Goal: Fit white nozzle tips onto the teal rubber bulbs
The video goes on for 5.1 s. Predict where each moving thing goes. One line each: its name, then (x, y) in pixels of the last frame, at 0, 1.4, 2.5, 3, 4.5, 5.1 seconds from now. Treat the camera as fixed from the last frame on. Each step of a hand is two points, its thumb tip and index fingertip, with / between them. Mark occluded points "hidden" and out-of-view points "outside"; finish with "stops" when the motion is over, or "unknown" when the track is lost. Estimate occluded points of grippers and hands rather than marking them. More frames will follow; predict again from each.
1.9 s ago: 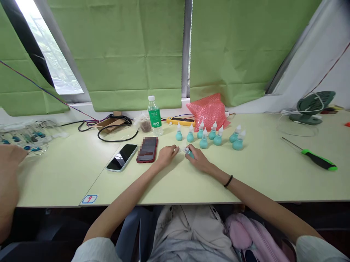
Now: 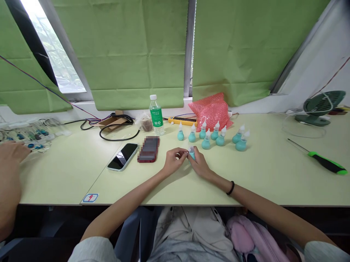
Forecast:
teal rubber bulb: (192, 155) (197, 158) (190, 161) (192, 147) stops
teal rubber bulb: (206, 144) (206, 144) (206, 144) (206, 144) (211, 142) (195, 156)
translucent nozzle base: (191, 149) (194, 149) (172, 147) (179, 154) stops
translucent nozzle base: (208, 137) (208, 137) (208, 137) (208, 137) (210, 134) (186, 151)
white nozzle tip: (209, 132) (209, 132) (209, 132) (209, 132) (210, 128) (174, 144)
left hand: (187, 153)/(189, 152) (175, 152)/(176, 153) (177, 145)/(171, 152) (173, 152)/(178, 147) unknown
right hand: (189, 154)/(190, 155) (192, 152)/(192, 152) (184, 163)/(187, 165) (191, 148)/(191, 143) (206, 141)/(210, 130) (187, 156)/(188, 150)

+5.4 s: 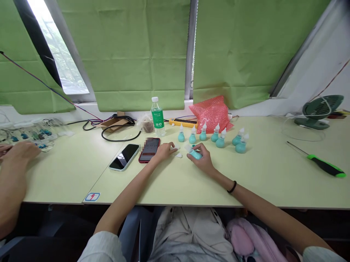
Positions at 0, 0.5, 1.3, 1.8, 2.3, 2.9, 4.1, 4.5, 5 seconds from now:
teal rubber bulb: (196, 154) (191, 158) (193, 158) (193, 157) (193, 154) (192, 157) stops
left hand: (178, 149)/(175, 148) (187, 150)/(187, 149) (187, 147)/(187, 153) (188, 149)/(188, 147) (188, 150)/(189, 149) (187, 150)/(189, 148) (189, 151)/(190, 149) (189, 151)/(190, 149) (188, 149)/(190, 146)
right hand: (189, 155)/(194, 151) (192, 150)/(188, 154) (193, 149)/(189, 155) (193, 149)/(190, 155) (191, 151)/(190, 152) (192, 149)/(190, 155) stops

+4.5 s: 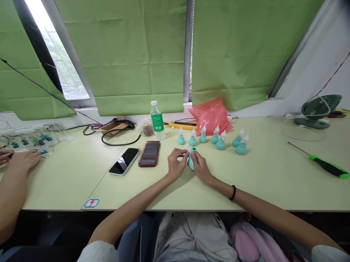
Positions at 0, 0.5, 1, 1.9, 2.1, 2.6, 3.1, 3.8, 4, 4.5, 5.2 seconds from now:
teal rubber bulb: (191, 163) (192, 161) (187, 158) (189, 159) (188, 166) (192, 161) (198, 143) (195, 144) stops
teal rubber bulb: (192, 141) (192, 141) (192, 141) (192, 141) (192, 141) (192, 141) (192, 141) (192, 141) (200, 128) (189, 173) (191, 169)
translucent nozzle base: (190, 150) (191, 151) (186, 151) (183, 160) (181, 167) (175, 161) (178, 159) (178, 160) (178, 160) hidden hidden
translucent nozzle base: (194, 134) (194, 134) (194, 134) (194, 134) (194, 134) (194, 134) (194, 134) (194, 132) (204, 120) (183, 170) (179, 165)
white nozzle tip: (195, 130) (195, 130) (195, 130) (195, 130) (195, 130) (195, 130) (195, 130) (195, 129) (205, 115) (181, 165) (174, 153)
left hand: (189, 154)/(190, 152) (188, 152)/(190, 150) (183, 153)/(183, 155) (174, 154)/(176, 154) (181, 160)/(180, 165) (177, 155)/(174, 165) (177, 160)/(178, 157) (177, 162)/(179, 158) (178, 161)/(179, 158) (180, 161)/(176, 171) (175, 154)/(176, 153)
right hand: (192, 154)/(190, 160) (194, 154)/(191, 159) (188, 155)/(188, 161) (185, 166)/(188, 167) (183, 172)/(185, 173) (189, 168)/(189, 167) (197, 143)/(197, 142) (191, 140)/(189, 134) (196, 131)/(195, 125) (188, 178)/(182, 178) (185, 169)/(181, 163)

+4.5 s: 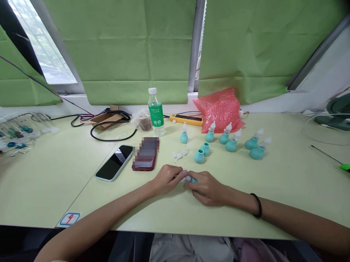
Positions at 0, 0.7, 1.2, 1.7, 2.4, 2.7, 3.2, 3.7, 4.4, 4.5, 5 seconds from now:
teal rubber bulb: (194, 180) (197, 178) (198, 170) (199, 173) (199, 174) (198, 175) (198, 175) (197, 175) (203, 174) (203, 174) (206, 169)
translucent nozzle base: (186, 178) (182, 173) (184, 169) (188, 167) (190, 163) (190, 164) (189, 164) (189, 163) (192, 160) (192, 160) (195, 159)
white nozzle tip: (185, 173) (176, 157) hidden hidden hidden hidden hidden hidden hidden hidden hidden
left hand: (185, 170)/(179, 182) (178, 158)/(178, 157) (187, 173)/(190, 167) (184, 171)/(189, 169) (187, 170)/(188, 168) (188, 169)/(188, 168) (187, 169)/(190, 167) (187, 169)/(188, 169) (179, 167)/(179, 169) (176, 165)/(177, 168) (187, 182)/(178, 178)
right hand: (194, 190)/(186, 190) (191, 180)/(185, 172) (192, 174)/(192, 166) (192, 172)/(193, 168) (193, 174)/(196, 167) (192, 175)/(194, 167) (192, 175)/(194, 167) (192, 175)/(194, 167) (200, 167)/(201, 164) (199, 167)/(201, 165) (197, 169)/(201, 161)

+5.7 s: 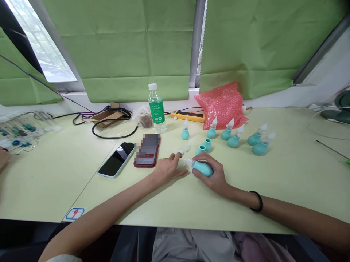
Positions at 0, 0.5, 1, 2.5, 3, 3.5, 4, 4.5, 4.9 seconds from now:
teal rubber bulb: (203, 169) (197, 180) (204, 172) (213, 152) stops
teal rubber bulb: (234, 142) (234, 142) (234, 142) (235, 140) (196, 186) (195, 187) (196, 172) (198, 165) (197, 170)
translucent nozzle base: (189, 163) (185, 175) (180, 165) hidden hidden hidden hidden hidden hidden
translucent nozzle base: (238, 133) (238, 133) (238, 133) (243, 131) (187, 180) (183, 179) (181, 163) stops
white nozzle tip: (241, 129) (241, 129) (241, 129) (246, 126) (184, 172) (172, 165) (172, 150) stops
left hand: (185, 169)/(180, 158) (190, 170)/(179, 182) (183, 159)/(175, 171) (185, 171)/(184, 170) (186, 169)/(183, 173) (179, 153)/(173, 173) (177, 152)/(175, 149) (180, 158)/(182, 153) (186, 165)/(189, 159)
right hand: (195, 170)/(194, 162) (189, 185)/(187, 173) (195, 174)/(197, 176) (234, 141)/(233, 132) (197, 193)/(194, 194) (192, 189)/(185, 177) (190, 173)/(183, 162) (191, 166)/(190, 161) (192, 165)/(187, 164)

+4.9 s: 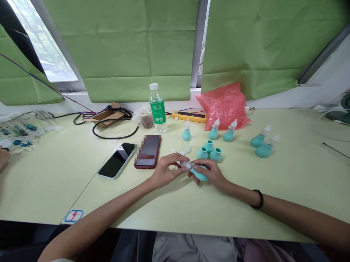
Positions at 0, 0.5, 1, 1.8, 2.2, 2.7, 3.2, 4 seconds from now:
teal rubber bulb: (200, 173) (198, 179) (197, 178) (198, 176) (197, 174) (198, 176) (207, 170) (198, 169)
left hand: (188, 168)/(191, 161) (184, 169)/(188, 169) (189, 168)/(186, 167) (186, 167)/(189, 166) (186, 168)/(188, 167) (185, 168)/(186, 169) (181, 168)/(179, 170) (178, 155)/(182, 167)
right hand: (194, 167)/(189, 166) (193, 168)/(196, 170) (192, 169)/(198, 170) (193, 169)/(199, 168) (192, 170)/(197, 168) (191, 171)/(196, 169) (196, 160)/(197, 162) (191, 173)/(189, 165)

